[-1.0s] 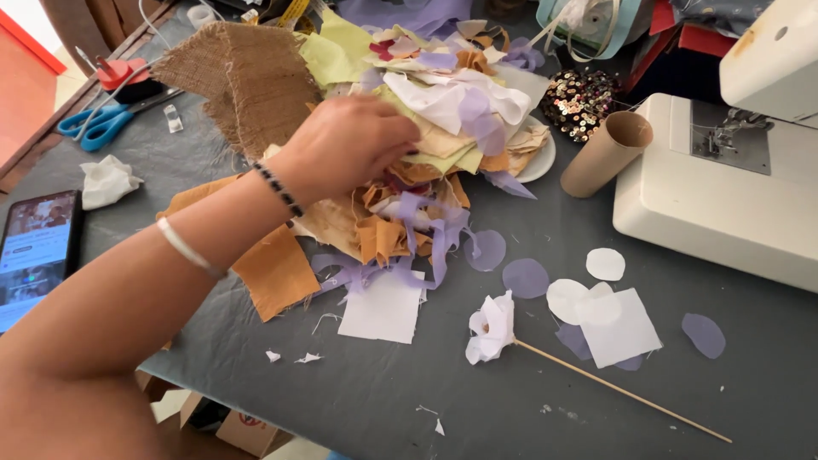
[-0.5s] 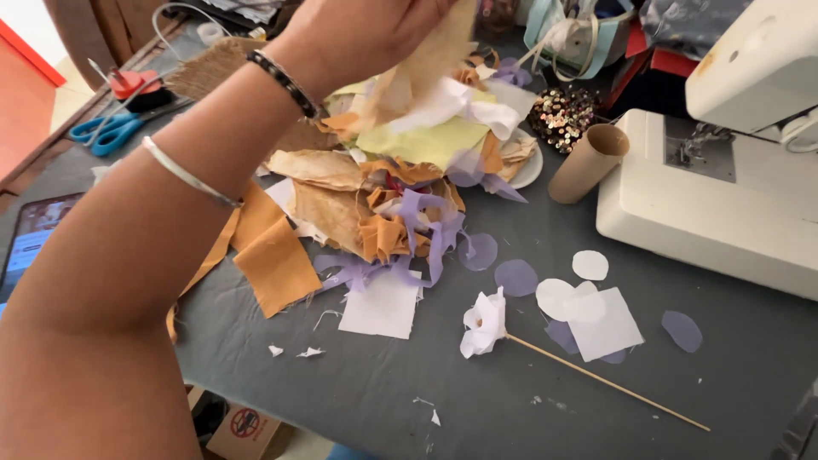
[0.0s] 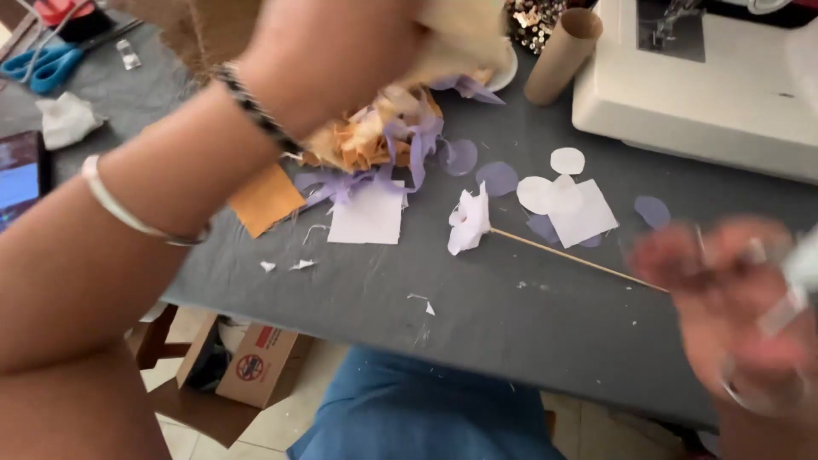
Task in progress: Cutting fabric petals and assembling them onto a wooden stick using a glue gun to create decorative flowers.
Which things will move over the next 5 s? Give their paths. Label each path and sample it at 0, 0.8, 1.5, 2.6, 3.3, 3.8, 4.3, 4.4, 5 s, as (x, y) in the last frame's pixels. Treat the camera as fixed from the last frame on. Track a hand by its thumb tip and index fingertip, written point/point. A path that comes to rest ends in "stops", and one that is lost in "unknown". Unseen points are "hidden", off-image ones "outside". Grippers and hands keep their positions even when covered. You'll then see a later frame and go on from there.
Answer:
beige triangular fabric piece: (463, 38) (428, 247) (451, 310) (548, 325) (543, 329) (563, 321) (535, 321) (531, 319) (531, 335)
silver metal scissors: (792, 291) (586, 186) (599, 264) (724, 272) (596, 245) (626, 167) (616, 152) (628, 147) (486, 244)
white fabric square: (582, 213) (582, 213) (582, 213) (582, 213) (582, 213) (582, 213) (583, 214) (585, 206) (501, 323)
left hand: (415, 33)/(400, 37) (376, 205)/(339, 228) (398, 295)/(381, 276) (483, 333)/(499, 317) (487, 334)/(514, 313) (502, 327)/(499, 347) (476, 357)/(480, 345) (473, 359)/(477, 346) (487, 392)/(474, 369)
right hand: (761, 339)/(721, 261) (519, 254)/(538, 265) (558, 330)/(564, 323) (665, 318)/(696, 299) (575, 295)/(593, 293) (610, 209)/(635, 189) (602, 194)/(628, 183) (613, 186)/(635, 170) (512, 296)/(532, 275)

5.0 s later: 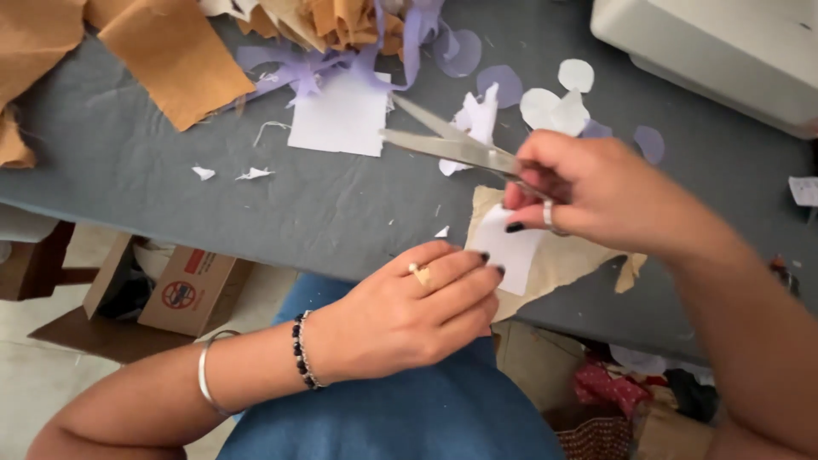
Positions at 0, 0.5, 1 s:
silver metal scissors: (492, 157) (487, 151) (521, 165)
white fabric square: (506, 248) (500, 237) (500, 230)
left hand: (499, 324)/(481, 298) (479, 304)/(482, 280) (469, 295)/(487, 277)
right hand: (514, 219)/(542, 196) (505, 193)/(512, 173) (532, 211)/(551, 191)

